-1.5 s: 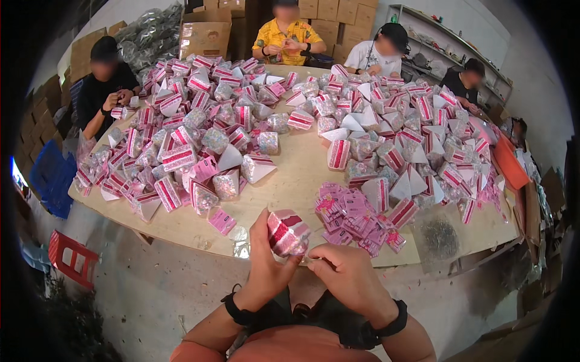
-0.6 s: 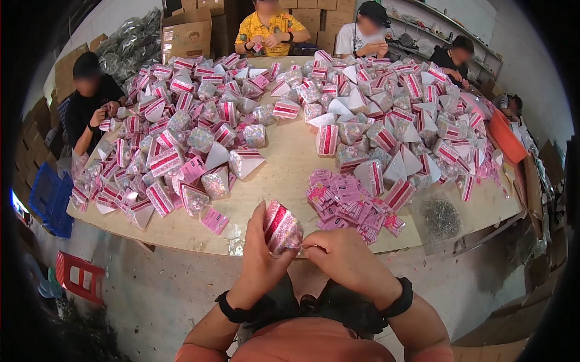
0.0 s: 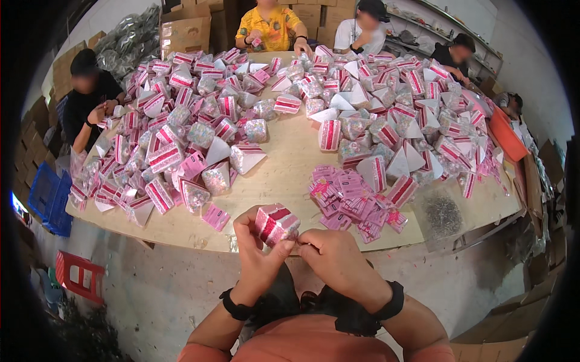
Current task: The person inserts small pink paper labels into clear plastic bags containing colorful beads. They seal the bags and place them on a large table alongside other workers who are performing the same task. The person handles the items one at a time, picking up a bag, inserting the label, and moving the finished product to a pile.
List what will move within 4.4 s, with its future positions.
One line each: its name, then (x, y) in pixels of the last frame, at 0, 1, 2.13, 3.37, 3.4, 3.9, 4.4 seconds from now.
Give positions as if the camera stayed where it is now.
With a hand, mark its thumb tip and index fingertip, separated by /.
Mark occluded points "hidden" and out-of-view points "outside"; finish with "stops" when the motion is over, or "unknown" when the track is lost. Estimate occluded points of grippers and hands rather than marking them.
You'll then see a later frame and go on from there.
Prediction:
bagged cake-slice toy: (276, 225) (265, 225) (263, 222) (175, 189) (173, 189) (171, 188) (177, 194)
pink paper label: hidden (327, 290) (308, 269) (188, 171) stops
small metal fastener: (296, 241) (288, 254) hidden hidden hidden hidden hidden
left hand: (293, 243)/(260, 207) (279, 251)/(252, 211) (290, 238)/(267, 209) (218, 221)/(205, 192) (216, 219)/(204, 190) (204, 210)/(192, 185) (242, 234)/(235, 211)
right hand: (304, 246)/(301, 242) (295, 250)/(291, 248) (297, 243)/(302, 238) (446, 229)/(446, 223) (444, 229)/(445, 222) (434, 228)/(435, 224) (434, 225)/(434, 223)

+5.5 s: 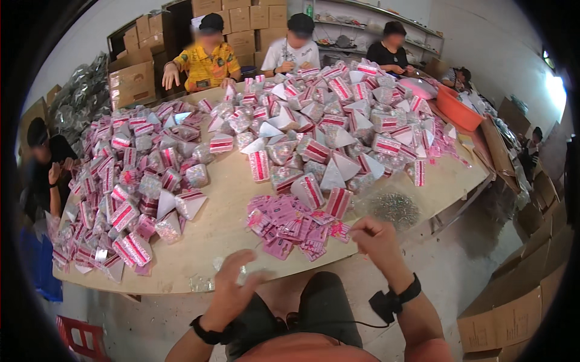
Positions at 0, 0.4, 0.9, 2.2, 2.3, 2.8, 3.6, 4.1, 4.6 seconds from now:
pink paper label: hidden hidden hidden hidden (255, 219) (242, 249) (278, 272) (271, 275) (281, 300)
small metal fastener: (350, 232) (300, 258) hidden hidden hidden (289, 267) (259, 248) (261, 263) (263, 282)
left hand: (255, 275)/(251, 257) (296, 263)/(297, 256) (280, 267)/(286, 276) (254, 234)/(266, 210) (249, 231)/(257, 204) (246, 265)/(237, 227) (255, 277)/(248, 255) (258, 266)/(252, 268) (261, 288)/(269, 263)
right hand: (354, 232)/(353, 233) (305, 260)/(305, 259) (301, 275)/(298, 262) (327, 264)/(325, 263) (326, 263)/(325, 262) (299, 257)/(297, 255) (277, 253)/(274, 248) (271, 262)/(265, 263) (268, 280)/(266, 287)

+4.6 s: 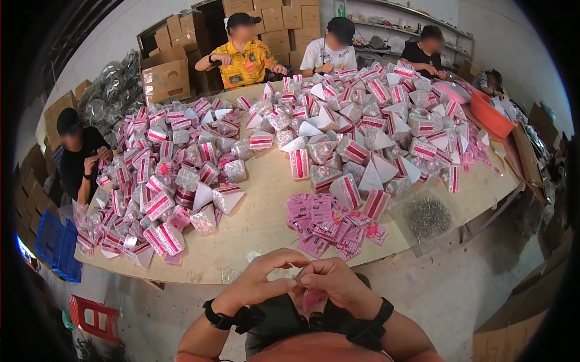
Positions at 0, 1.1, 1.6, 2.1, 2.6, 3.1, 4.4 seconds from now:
bagged cake-slice toy: (261, 141) (261, 141) (261, 141) (261, 141) (261, 141) (261, 141) (228, 174)
small metal fastener: (297, 279) (291, 270) (287, 272) (291, 271) (289, 270) hidden hidden
left hand: (295, 284)/(305, 260) (288, 264)/(286, 269) (285, 264)/(283, 270) (290, 266)/(286, 272) (287, 263)/(285, 271) (246, 148)/(243, 144) (230, 187)/(227, 172)
right hand: (302, 277)/(299, 283) (296, 275)/(299, 272) (290, 271)/(292, 271) (290, 276)/(292, 276) (292, 276)/(295, 274) (305, 264)/(306, 259) (302, 269)/(303, 262)

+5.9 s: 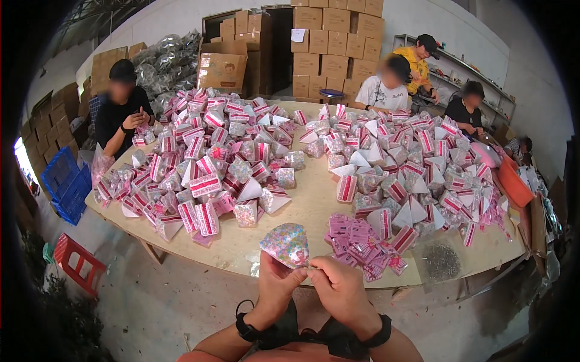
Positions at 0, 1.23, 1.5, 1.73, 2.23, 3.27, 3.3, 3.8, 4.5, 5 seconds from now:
bagged cake-slice toy: (286, 245) (290, 248) (290, 249) (291, 249) (300, 251) hidden hidden hidden hidden hidden
left hand: (308, 269)/(284, 240) (314, 273)/(284, 241) (315, 273)/(284, 242) (315, 274)/(282, 243) (317, 275)/(294, 250) (280, 262)/(279, 251) (282, 263)/(282, 252) (284, 266)/(286, 255) stops
right hand: (311, 272)/(312, 263) (320, 270)/(317, 268) (319, 270)/(317, 268) (321, 270)/(319, 268) (317, 265)/(322, 259) (427, 263)/(427, 259) (426, 263)/(426, 259) (437, 250)/(438, 251) (439, 254)/(437, 248) (442, 252)/(443, 251)

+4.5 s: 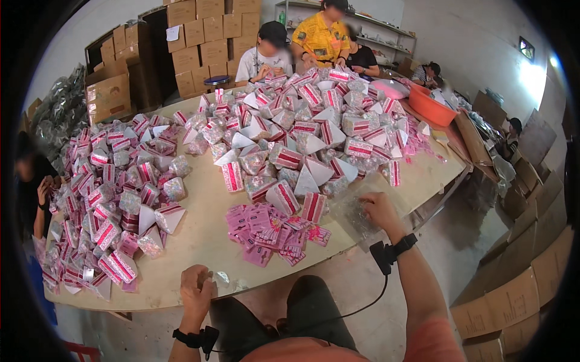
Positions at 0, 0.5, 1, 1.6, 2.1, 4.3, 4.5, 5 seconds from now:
pink paper label: hidden hidden hidden hidden hidden (245, 255) (246, 257) (255, 267)
small metal fastener: hidden hidden hidden (322, 232) (300, 249) (273, 254) (267, 253) (249, 256)
left hand: (208, 282)/(204, 272) (208, 284)/(205, 273) (210, 283)/(206, 273) (212, 275)/(207, 266) (238, 252)/(230, 236) (234, 250)/(242, 249) (234, 252)/(242, 251) (246, 266)/(242, 258)
right hand: (365, 205)/(361, 200) (368, 202)/(368, 201) (368, 201)/(370, 203) (325, 232)/(325, 232) (299, 248)/(300, 247) (280, 243)/(282, 244) (276, 243)/(276, 243) (260, 250)/(262, 248)

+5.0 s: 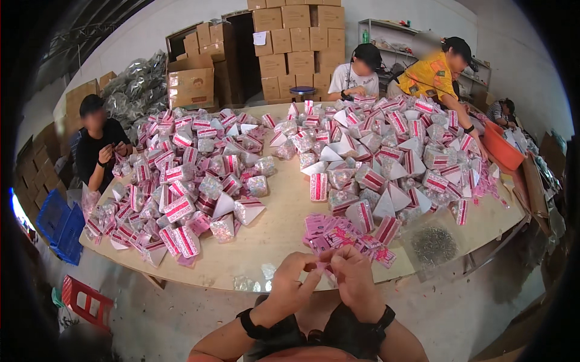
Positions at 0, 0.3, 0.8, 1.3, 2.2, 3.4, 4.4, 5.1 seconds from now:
bagged cake-slice toy: (285, 149) (285, 149) (285, 149) (285, 149) (285, 149) (282, 151) (249, 208) (271, 257)
pink paper label: (324, 271) (324, 280) (324, 294) (324, 298) hidden hidden hidden hidden
small metal fastener: (322, 261) (319, 267) (314, 274) (306, 282) (310, 279) hidden hidden (299, 284)
left hand: (316, 269)/(315, 261) (317, 270)/(314, 269) (318, 279)/(318, 262) (301, 288)/(304, 275) (305, 269)/(303, 276) (289, 159)/(285, 146) (233, 201)/(252, 201) (266, 272)/(264, 251)
right hand: (333, 258)/(335, 256) (326, 262)/(323, 262) (320, 273)/(316, 275) (312, 278)/(311, 284) (316, 280)/(319, 274) (336, 289)/(338, 284) (336, 275)/(340, 269) (305, 284)/(303, 274)

